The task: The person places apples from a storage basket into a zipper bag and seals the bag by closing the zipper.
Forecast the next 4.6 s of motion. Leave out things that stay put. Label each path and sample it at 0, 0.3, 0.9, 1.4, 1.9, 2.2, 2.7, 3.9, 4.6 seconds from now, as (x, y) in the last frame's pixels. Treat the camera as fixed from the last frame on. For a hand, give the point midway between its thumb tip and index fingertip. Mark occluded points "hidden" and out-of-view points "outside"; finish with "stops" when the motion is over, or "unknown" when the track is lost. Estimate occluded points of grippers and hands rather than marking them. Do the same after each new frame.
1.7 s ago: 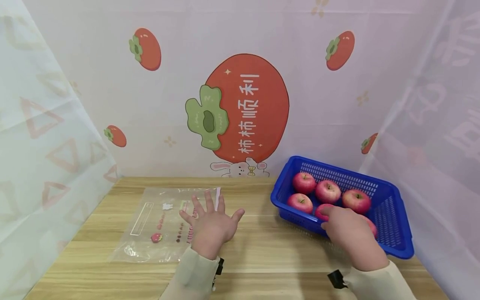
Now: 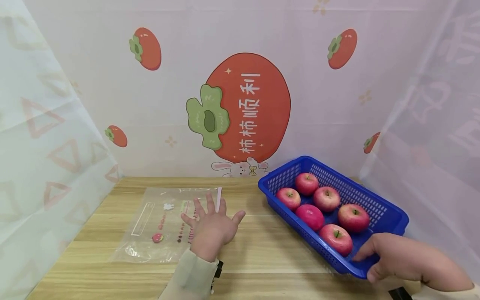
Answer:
blue plastic basket: (334, 214) (339, 214) (351, 212) (351, 207) stops
right hand: (363, 276) (361, 276) (348, 275) (330, 260) (325, 253) (332, 258) (332, 258) (268, 230) (234, 214)

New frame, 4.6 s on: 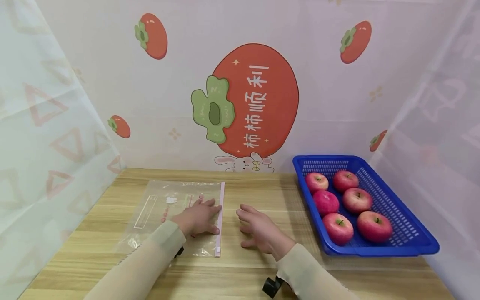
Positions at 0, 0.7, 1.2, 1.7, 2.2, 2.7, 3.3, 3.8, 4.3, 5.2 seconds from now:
clear plastic zipper bag: (173, 217) (186, 223) (194, 225) (196, 226) (199, 224) (200, 222) (201, 226) (206, 228) (209, 225) (197, 216)
left hand: (221, 221) (232, 219) (238, 220) (235, 219) (226, 210) (221, 205) (219, 203) (221, 203) (221, 202) (208, 195)
right hand: (238, 209) (231, 215) (229, 214) (229, 214) (238, 222) (228, 226) (226, 236) (214, 244) (209, 241) (216, 246)

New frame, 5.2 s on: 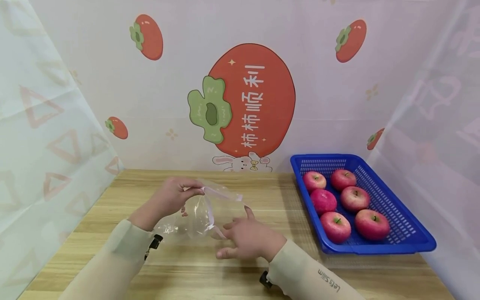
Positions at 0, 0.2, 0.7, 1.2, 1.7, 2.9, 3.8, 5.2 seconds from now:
clear plastic zipper bag: (193, 215) (192, 217) (195, 214) (196, 215) (199, 216) (196, 219) (196, 220) (201, 227)
red apple with stem: (335, 227) (335, 227) (335, 227) (335, 227) (335, 227) (335, 228) (335, 227) (324, 204)
left hand: (205, 194) (201, 193) (207, 195) (206, 193) (208, 193) (207, 198) (208, 199) (213, 200)
right hand: (214, 245) (215, 249) (225, 229) (305, 195) (344, 201) (333, 226) (331, 224) (325, 200)

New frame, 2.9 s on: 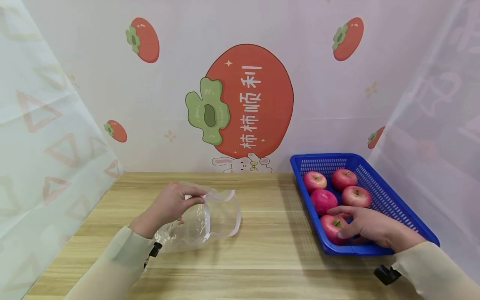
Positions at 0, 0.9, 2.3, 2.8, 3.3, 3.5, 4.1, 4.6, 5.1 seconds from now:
clear plastic zipper bag: (194, 221) (194, 223) (199, 229) (204, 230) (206, 231) (207, 231) stops
red apple with stem: (335, 229) (335, 227) (322, 205) (282, 214) (255, 218) (250, 219) (242, 223) (227, 226) (227, 226)
left hand: (206, 199) (207, 201) (212, 202) (217, 203) (225, 204) (227, 204) (231, 205) (228, 203) (225, 201)
right hand: (333, 226) (331, 225) (324, 200) (280, 210) (251, 215) (245, 217) (234, 221) (228, 224) (230, 223)

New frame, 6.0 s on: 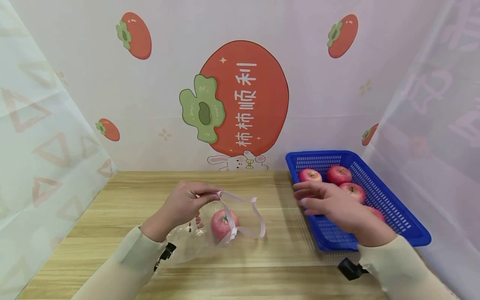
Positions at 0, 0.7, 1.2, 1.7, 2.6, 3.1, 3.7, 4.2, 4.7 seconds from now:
red apple with stem: (371, 217) (371, 217) (363, 222) (349, 225) (342, 226) (348, 214) (302, 209) (256, 220) (248, 214)
right hand: (298, 195) (361, 195) (362, 206) (355, 211) (340, 226) (344, 209) (298, 205) (254, 216) (245, 209)

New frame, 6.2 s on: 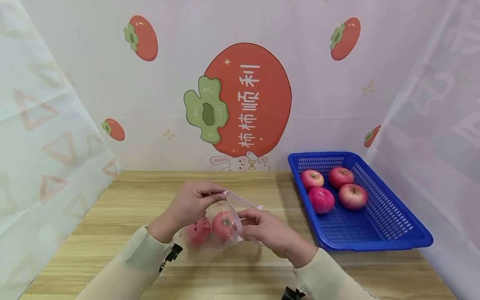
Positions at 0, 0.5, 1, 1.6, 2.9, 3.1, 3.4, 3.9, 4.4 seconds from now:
clear plastic zipper bag: (211, 228) (207, 213) (207, 211) (207, 214) (209, 215) stops
deep pink apple: (321, 200) (321, 200) (321, 200) (321, 200) (322, 202) (323, 201) (324, 186) (300, 180) (266, 195)
left hand: (227, 198) (206, 171) (204, 169) (207, 172) (209, 173) (209, 173) (209, 173) (212, 175) (215, 178)
right hand: (235, 225) (266, 206) (319, 179) (327, 192) (320, 202) (320, 198) (322, 182) (299, 179) (264, 193)

